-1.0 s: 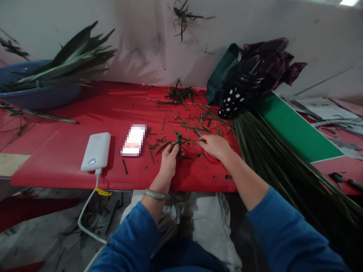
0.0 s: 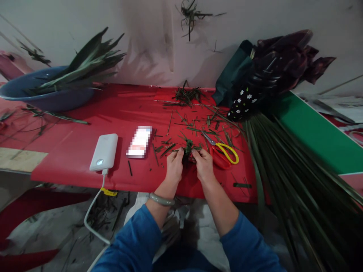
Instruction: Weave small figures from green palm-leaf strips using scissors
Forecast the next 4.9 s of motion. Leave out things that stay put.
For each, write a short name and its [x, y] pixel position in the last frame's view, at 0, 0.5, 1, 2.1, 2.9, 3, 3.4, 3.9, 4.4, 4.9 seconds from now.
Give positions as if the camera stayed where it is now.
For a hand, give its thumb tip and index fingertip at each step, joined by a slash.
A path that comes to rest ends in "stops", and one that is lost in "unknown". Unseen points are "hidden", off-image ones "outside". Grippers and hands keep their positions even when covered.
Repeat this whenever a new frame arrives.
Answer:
left hand: [183, 149]/[185, 154] [181, 149]/[184, 155] [189, 152]/[188, 150] [183, 150]/[185, 151] [189, 153]/[188, 150] [188, 153]/[188, 150] [186, 152]/[185, 150] [189, 153]/[187, 151] [190, 153]/[188, 151] [183, 150]/[185, 151]

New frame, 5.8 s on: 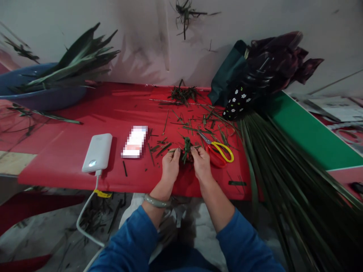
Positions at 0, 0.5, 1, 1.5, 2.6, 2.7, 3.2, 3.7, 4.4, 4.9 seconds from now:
small woven green palm-leaf figure: [187, 147] [183, 147] [179, 151] [182, 154] [186, 151] [186, 151] [184, 152] stops
left hand: [179, 149]/[181, 154] [186, 155]/[182, 146] [178, 151]/[178, 148] [181, 154]/[184, 152] [188, 156]/[187, 152] [187, 155]/[184, 147] [184, 153]/[182, 148] [186, 154]/[184, 149] [187, 157]/[186, 149] [184, 154]/[182, 147]
right hand: [192, 147]/[191, 151] [191, 150]/[188, 149] [197, 148]/[192, 145] [189, 150]/[186, 148] [191, 150]/[189, 149] [189, 150]/[188, 150] [187, 151]/[185, 151] [188, 150]/[187, 150] [193, 148]/[195, 141] [196, 148]/[194, 147]

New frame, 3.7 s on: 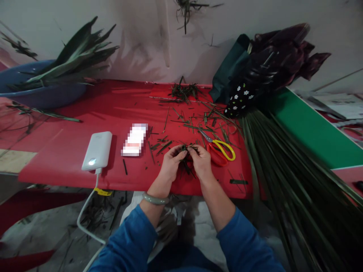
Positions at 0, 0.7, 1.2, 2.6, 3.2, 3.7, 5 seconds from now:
left hand: [187, 153]/[184, 147] [188, 155]/[186, 147] [185, 152]/[183, 145] [179, 152]/[179, 144] [184, 153]/[183, 145] stops
right hand: [189, 148]/[188, 148] [194, 146]/[196, 138] [197, 146]/[195, 145] [187, 150]/[186, 148] [187, 151]/[187, 148] [186, 150]/[186, 145] [189, 148]/[188, 148]

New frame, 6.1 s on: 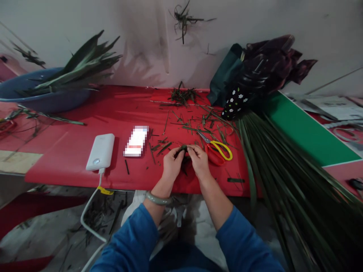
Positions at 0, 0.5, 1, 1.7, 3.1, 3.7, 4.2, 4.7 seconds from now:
small woven green palm-leaf figure: [184, 150] [182, 154] [187, 160] [190, 165] [188, 176] [188, 170] [184, 169] [186, 154]
left hand: [184, 152]/[184, 148] [181, 153]/[180, 148] [171, 168]/[167, 158] [180, 181]/[174, 165] [189, 193]/[188, 190] [186, 188]/[185, 186] [180, 168]/[181, 173] [187, 164]/[183, 165]
right hand: [190, 148]/[187, 147] [183, 167]/[182, 163] [186, 170]/[184, 170] [189, 174]/[186, 172] [189, 184]/[179, 176] [189, 171]/[185, 169] unknown

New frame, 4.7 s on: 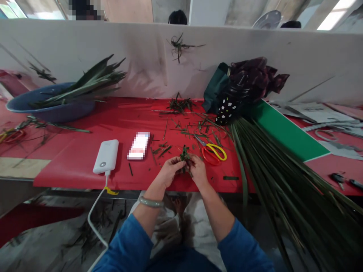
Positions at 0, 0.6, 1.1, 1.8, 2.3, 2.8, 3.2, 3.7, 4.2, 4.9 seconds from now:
small woven green palm-leaf figure: [184, 155] [183, 154] [183, 152] [182, 154] [181, 155] [181, 155] [180, 155] [181, 154] [183, 155] [192, 150]
left hand: [185, 163]/[183, 164] [182, 160]/[183, 160] [184, 159]/[185, 156] [182, 161]/[182, 163] [179, 157]/[180, 154] [177, 156]/[178, 159] [177, 155]/[178, 153] [179, 155]/[183, 157] [182, 159]/[182, 156] [180, 159]/[181, 158]

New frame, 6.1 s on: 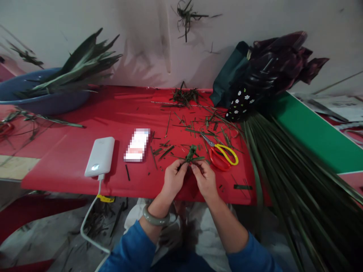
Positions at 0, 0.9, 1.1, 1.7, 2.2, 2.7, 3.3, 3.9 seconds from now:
left hand: [187, 164]/[189, 164] [191, 167]/[194, 167] [189, 166]/[191, 166] [188, 165]/[191, 166] [192, 167]/[195, 169] [192, 167]/[195, 168] [189, 166]/[191, 164] [187, 166]/[188, 167]
right hand: [193, 166]/[191, 163] [194, 166]/[191, 165] [196, 164]/[193, 162] [199, 163]/[198, 159] [199, 164]/[197, 170] [197, 164]/[195, 163] [190, 169]/[187, 164] [186, 171]/[182, 169]

